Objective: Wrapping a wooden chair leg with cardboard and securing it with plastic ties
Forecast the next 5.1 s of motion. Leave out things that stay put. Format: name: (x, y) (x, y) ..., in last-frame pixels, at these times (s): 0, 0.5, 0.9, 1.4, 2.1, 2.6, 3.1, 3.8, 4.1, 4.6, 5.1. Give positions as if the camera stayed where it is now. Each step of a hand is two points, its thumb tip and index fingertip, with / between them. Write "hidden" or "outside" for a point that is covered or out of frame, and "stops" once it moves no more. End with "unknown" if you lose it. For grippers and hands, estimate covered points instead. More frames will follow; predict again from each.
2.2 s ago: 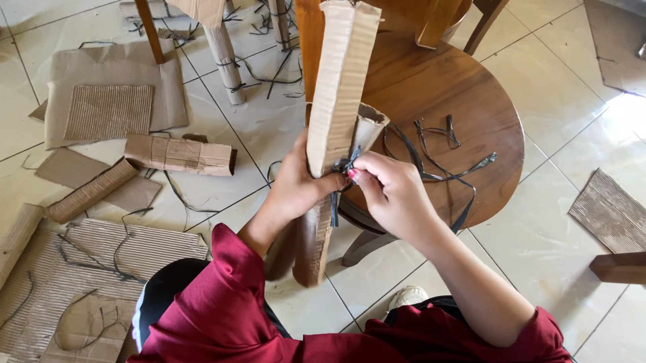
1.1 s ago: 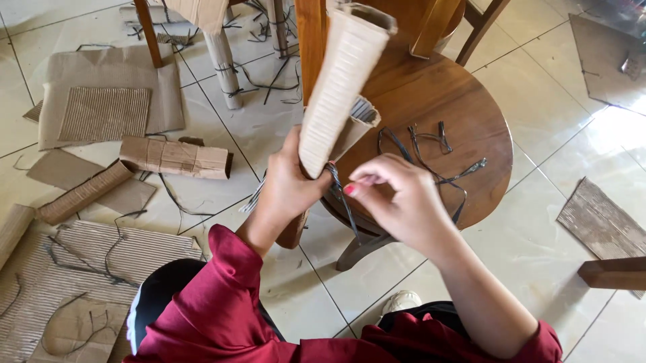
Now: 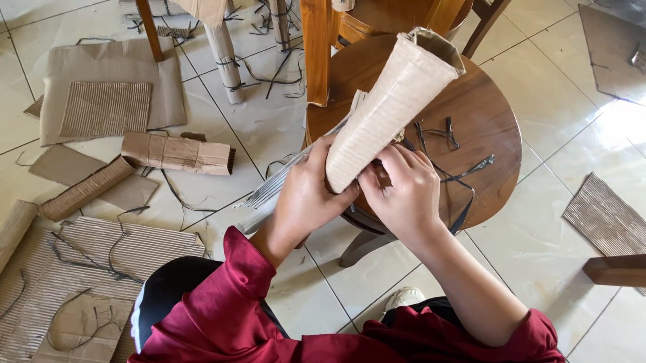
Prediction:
long cardboard sleeve: (358, 146) (343, 137) (333, 133) (339, 133) (337, 135) (337, 131) (321, 127) (284, 131) (281, 137) (302, 144) (296, 141)
shorter rolled cardboard sleeve: (293, 176) (369, 137) (364, 133) (370, 128) (366, 131) (255, 176) (233, 182) (197, 201) (194, 208) (197, 196) (196, 202)
dark plastic tie: (355, 181) (358, 179) (361, 176) (367, 170) (362, 176) (340, 181) (394, 183) (406, 283) (409, 287) (382, 277) (341, 255)
round wooden table: (416, 133) (416, 133) (416, 133) (416, 133) (416, 133) (416, 133) (416, 133) (408, 123) (415, 126) (398, 119) (372, 100)
left hand: (356, 187)/(344, 140) (350, 182)/(338, 138) (342, 178)/(327, 131) (345, 180)/(331, 132) (340, 172)/(327, 131) (331, 170)/(320, 125) (313, 159)/(301, 121) (284, 167)/(268, 137) (280, 174)/(266, 148) (294, 178)/(282, 149) (293, 175)/(279, 147)
right hand: (367, 160)/(369, 163) (362, 172)/(359, 171) (356, 186)/(357, 169) (357, 175)/(359, 173) (354, 176)/(351, 174) (349, 199)/(352, 209) (452, 182)/(460, 204) (381, 220)/(375, 233) (379, 222)/(385, 232) (360, 215)/(366, 227) (321, 190)/(324, 220)

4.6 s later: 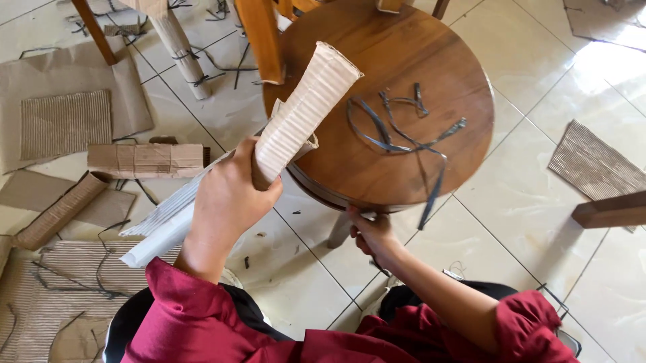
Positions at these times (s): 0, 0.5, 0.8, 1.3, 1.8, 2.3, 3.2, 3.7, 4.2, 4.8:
long cardboard sleeve: (280, 144) (274, 147) (267, 157) (323, 201) (377, 202) (361, 212) (301, 246) (287, 225) (290, 213) (321, 209)
shorter rolled cardboard sleeve: (172, 217) (170, 230) (299, 150) (348, 188) (381, 182) stops
dark plastic tie: (380, 266) (336, 250) (325, 242) (348, 226) (371, 210) (356, 218) (323, 235) (365, 225) (350, 243) (400, 241)
round wooden table: (380, 103) (350, 87) (341, 83) (334, 90) stops
left hand: (275, 182)/(258, 152) (274, 179)/(255, 151) (279, 177)/(253, 152) (316, 224)/(311, 188) (344, 237)/(341, 198) (337, 243)/(324, 206) (306, 252)/(300, 222) (273, 214)/(263, 196) (300, 206)/(282, 171) (318, 222)/(306, 199)
right hand: (351, 206)/(359, 217) (308, 186)/(315, 217) (279, 187)/(292, 212) (332, 225)/(327, 198) (350, 230)/(352, 205) (328, 230)/(337, 207) (299, 249)/(300, 222) (301, 227)/(313, 210) (312, 213)/(324, 201) (338, 227)/(344, 213)

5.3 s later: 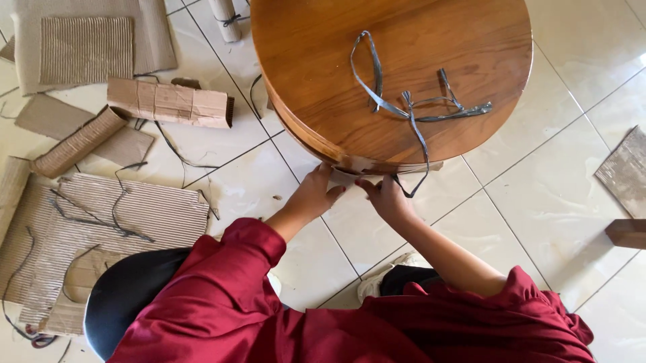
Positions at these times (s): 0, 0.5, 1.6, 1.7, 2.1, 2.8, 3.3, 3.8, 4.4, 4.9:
dark plastic tie: (384, 212) (356, 209) (362, 178) (359, 177) (313, 174) (353, 191) (350, 191) (351, 189) (336, 177) (343, 187)
left hand: (343, 191)/(333, 159) (359, 187)/(344, 161) (327, 151)/(338, 147) (325, 148)/(333, 142) (323, 177)/(325, 183) (344, 189)/(348, 186) (346, 188)/(342, 193) (347, 186)/(338, 194) (337, 180)/(337, 186) (338, 189)/(338, 185)
right hand: (357, 182)/(375, 189) (370, 191)/(380, 202) (359, 180)/(356, 176) (357, 180)/(354, 177) (362, 190)/(359, 182) (338, 207)/(338, 202) (353, 236)/(364, 236) (359, 214)/(366, 208) (341, 191)/(339, 191) (351, 197)/(350, 197)

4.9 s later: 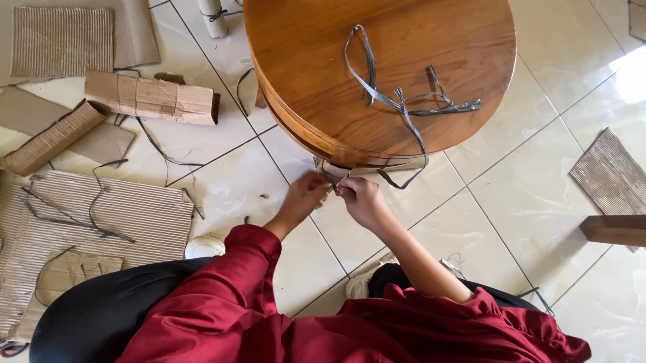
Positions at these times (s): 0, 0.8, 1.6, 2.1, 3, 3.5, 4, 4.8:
left hand: (326, 184)/(327, 179) (324, 180)/(330, 186) (315, 174)/(325, 184) (312, 172)/(321, 184) (309, 169)/(318, 184) (306, 168)/(315, 183) (308, 169)/(318, 183) (336, 191)/(336, 188)
right hand: (340, 192)/(338, 191) (345, 192)/(342, 191) (341, 196)/(341, 196) (340, 207)/(343, 207) (345, 205)/(345, 202) (347, 205)/(345, 199) (350, 197)/(350, 195) (352, 198)/(356, 197)

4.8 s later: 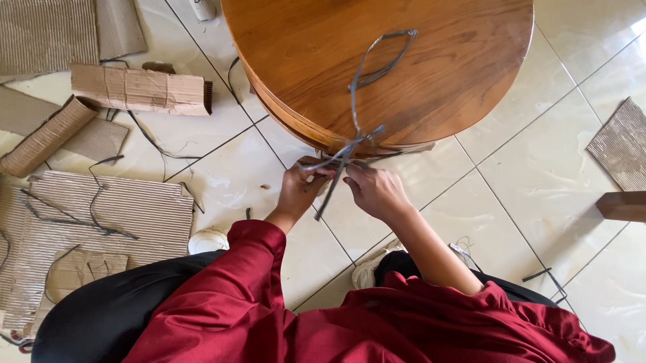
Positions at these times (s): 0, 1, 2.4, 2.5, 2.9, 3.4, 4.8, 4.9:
right hand: (351, 182)/(356, 181) (334, 197)/(335, 193) (343, 180)/(336, 175) stops

